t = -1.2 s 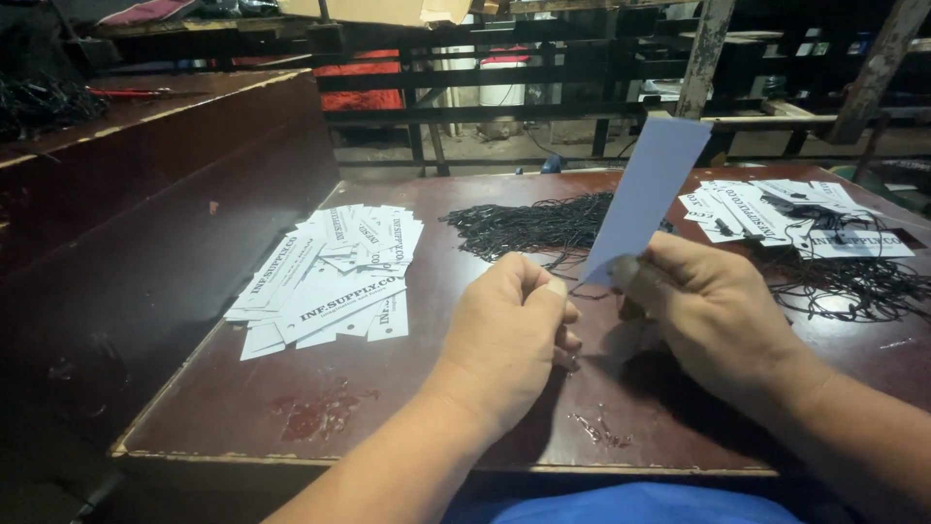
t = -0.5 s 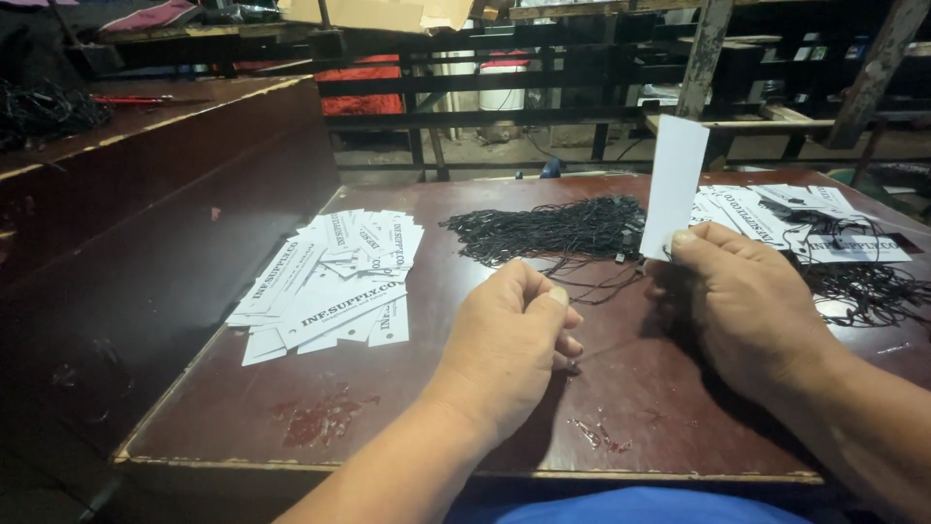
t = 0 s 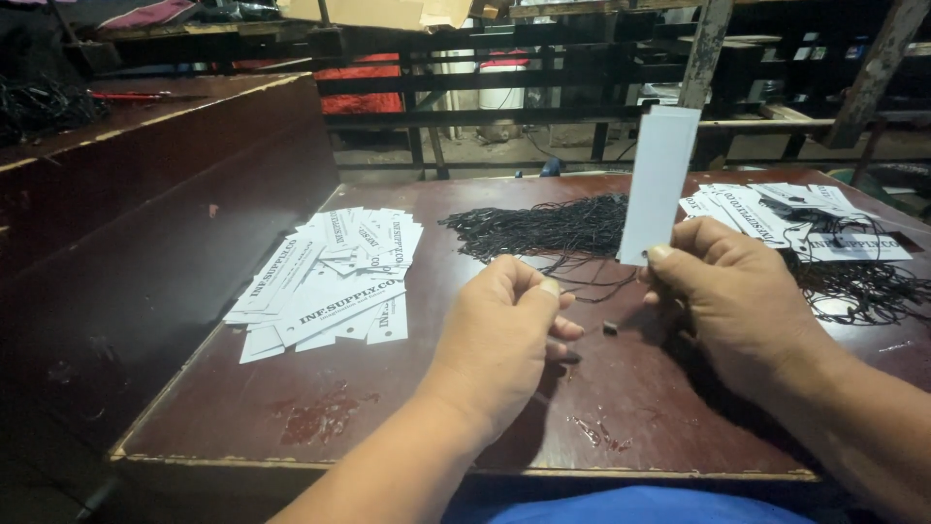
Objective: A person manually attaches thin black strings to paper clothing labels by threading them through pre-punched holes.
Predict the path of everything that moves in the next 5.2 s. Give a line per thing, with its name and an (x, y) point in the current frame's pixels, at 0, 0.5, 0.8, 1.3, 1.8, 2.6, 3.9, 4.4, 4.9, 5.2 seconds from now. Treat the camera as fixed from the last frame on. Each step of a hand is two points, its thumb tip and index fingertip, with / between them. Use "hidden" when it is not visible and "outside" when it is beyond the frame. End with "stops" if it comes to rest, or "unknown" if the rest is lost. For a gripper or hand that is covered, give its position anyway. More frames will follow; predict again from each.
white paper label: (658, 185) (629, 196) (576, 238) (584, 230) (636, 196) (675, 193) (564, 240) (553, 246) (606, 271) (645, 242)
white paper label: (662, 180) (617, 196) (554, 239) (503, 255) (396, 248) (408, 255) (408, 323) stops
thin black string: (608, 282) (603, 286) (607, 307) (617, 304) (639, 277) (647, 270) (596, 308) (613, 281) (622, 304) (628, 319)
left hand: (547, 286)/(549, 302) (561, 289)/(560, 307) (579, 302)/(570, 320) (547, 283)/(558, 296) (444, 265)/(401, 239) (467, 298)/(448, 253) (582, 295)/(591, 294) (561, 286)/(564, 300) (569, 319)/(581, 321) (530, 306)/(543, 295)
right hand: (649, 251)/(648, 257) (637, 262)/(619, 254) (609, 296)/(591, 292) (615, 285)/(603, 281) (643, 254)/(644, 257) (664, 241)/(671, 249) (591, 313)/(571, 273) (638, 272)/(624, 253) (586, 322)/(567, 298) (630, 263)/(608, 272)

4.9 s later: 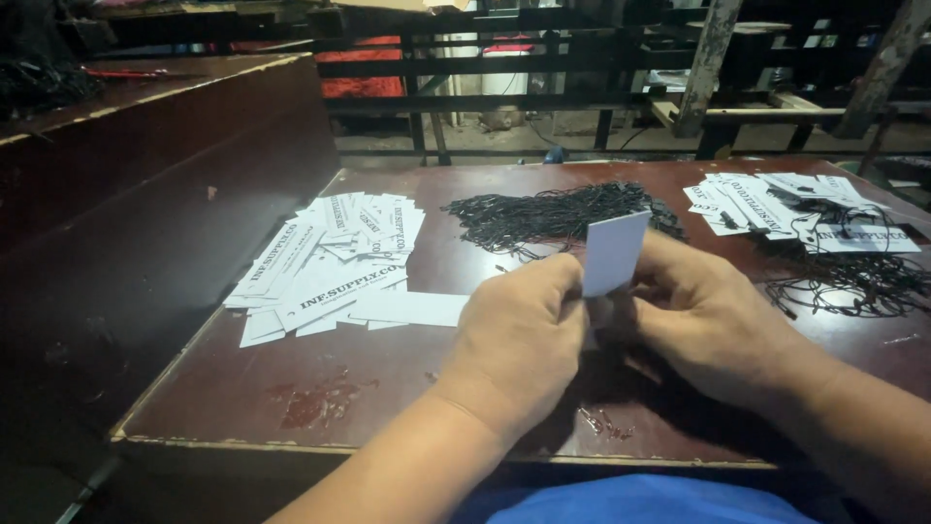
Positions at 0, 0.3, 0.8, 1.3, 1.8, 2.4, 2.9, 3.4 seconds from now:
white paper label: (612, 259) (652, 230) (691, 211) (686, 208) (694, 198) (706, 199) (710, 209) (719, 206)
thin black string: (627, 293) (633, 307) (675, 286) (666, 282) (653, 253) (665, 248) (668, 261) (673, 255)
left hand: (574, 307)/(585, 310) (534, 294)/(547, 283) (458, 253)/(467, 273) (503, 261)/(487, 288) (424, 230)/(442, 248) (435, 239)/(450, 262) (443, 241)/(455, 267) (452, 240)/(460, 268)
right hand: (591, 310)/(572, 285) (636, 251)/(613, 260) (676, 226)/(651, 231) (669, 231)/(663, 222) (673, 238)/(680, 235) (685, 231)/(691, 231) (697, 224)/(693, 218) (689, 257)/(698, 230)

